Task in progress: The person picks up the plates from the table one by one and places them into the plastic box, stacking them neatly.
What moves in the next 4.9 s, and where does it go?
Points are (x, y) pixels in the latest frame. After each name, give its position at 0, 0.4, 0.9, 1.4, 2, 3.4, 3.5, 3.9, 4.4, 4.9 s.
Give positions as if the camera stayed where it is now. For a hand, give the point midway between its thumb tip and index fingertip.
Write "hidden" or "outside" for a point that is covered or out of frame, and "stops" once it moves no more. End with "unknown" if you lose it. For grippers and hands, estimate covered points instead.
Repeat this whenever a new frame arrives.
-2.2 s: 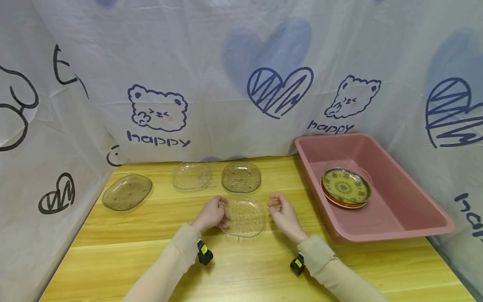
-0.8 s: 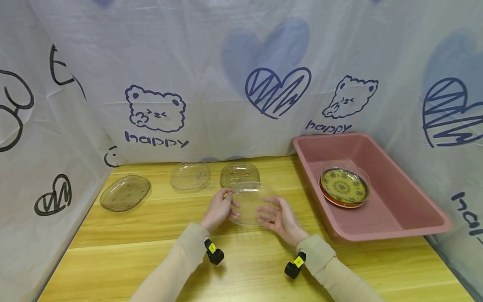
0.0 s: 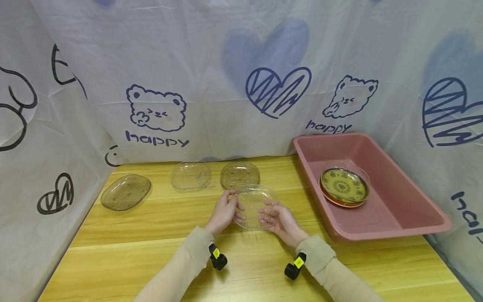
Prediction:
clear plastic plate: (255, 207) (256, 208) (256, 207) (259, 206) (264, 198) (318, 164) (321, 163) (340, 157) (349, 157) (351, 163)
left hand: (238, 191) (237, 191) (238, 190) (236, 186) (239, 184) (276, 181) (279, 182) (298, 190) (324, 205) (329, 212)
right hand: (264, 205) (264, 206) (265, 206) (269, 204) (276, 198) (324, 167) (326, 167) (342, 160) (351, 160) (354, 164)

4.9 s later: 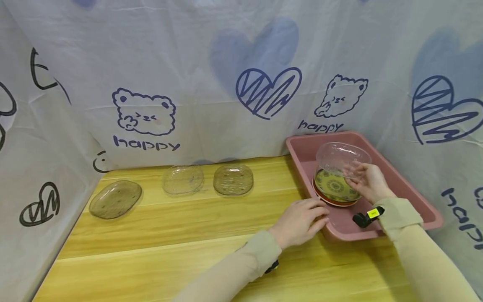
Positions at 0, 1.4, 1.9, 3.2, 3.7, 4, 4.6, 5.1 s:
clear plastic plate: (343, 162) (340, 177) (339, 177) (338, 179) stops
right hand: (346, 163) (350, 171) (352, 170) (357, 173) (356, 177) (353, 179) (351, 186) (352, 184)

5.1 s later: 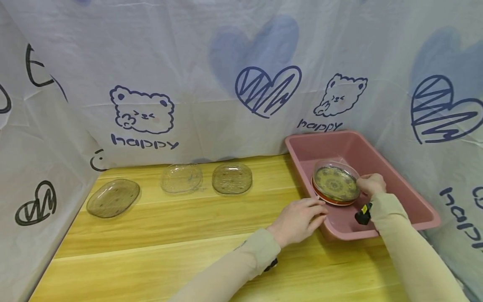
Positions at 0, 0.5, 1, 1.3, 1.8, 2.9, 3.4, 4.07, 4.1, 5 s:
clear plastic plate: (182, 179) (182, 179) (182, 179) (182, 179) (182, 179) (182, 179) (182, 183) (191, 206) (192, 207) (201, 215)
left hand: (321, 211) (319, 210) (290, 199) (269, 190) (232, 184) (195, 188) (194, 193) (211, 207) (212, 207) (197, 195)
right hand: (351, 183) (350, 170) (328, 157) (312, 154) (279, 167) (246, 197) (243, 202) (243, 205) (243, 204) (238, 208)

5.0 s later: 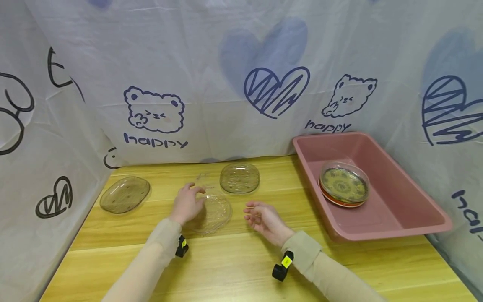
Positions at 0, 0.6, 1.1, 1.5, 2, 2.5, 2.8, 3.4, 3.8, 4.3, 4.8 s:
clear plastic plate: (209, 213) (209, 213) (215, 216) (222, 220) (235, 216) (239, 211) (242, 206) (250, 195) (252, 191) (254, 191) (257, 191)
left hand: (205, 193) (196, 197) (203, 199) (212, 200) (219, 199) (221, 195) (225, 194) (234, 188) (236, 187) (239, 187) (243, 189)
right hand: (246, 207) (245, 210) (244, 211) (248, 208) (259, 201) (269, 198) (272, 199) (274, 193) (272, 191) (269, 189) (268, 193)

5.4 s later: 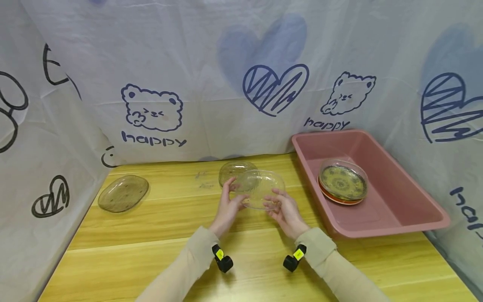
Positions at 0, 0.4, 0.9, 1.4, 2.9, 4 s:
clear plastic plate: (259, 189) (263, 187) (273, 180) (289, 172) (347, 163) (351, 168)
left hand: (239, 184) (234, 179) (235, 176) (246, 174) (326, 207) (330, 213)
right hand: (270, 192) (273, 190) (281, 185) (297, 177) (348, 165) (354, 166)

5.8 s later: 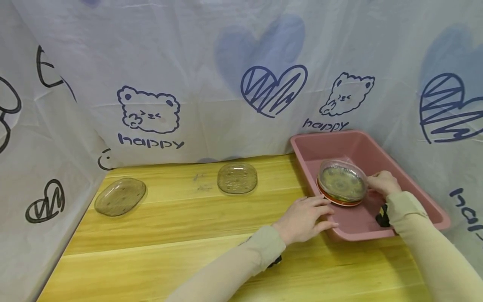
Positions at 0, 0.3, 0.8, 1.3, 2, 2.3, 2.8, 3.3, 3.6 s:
left hand: (329, 215) (329, 215) (329, 215) (326, 213) (274, 195) (255, 193) (239, 192) (233, 190) (233, 191)
right hand: (355, 183) (357, 188) (356, 189) (359, 174) (316, 160) (296, 164) (273, 175) (267, 187) (267, 194)

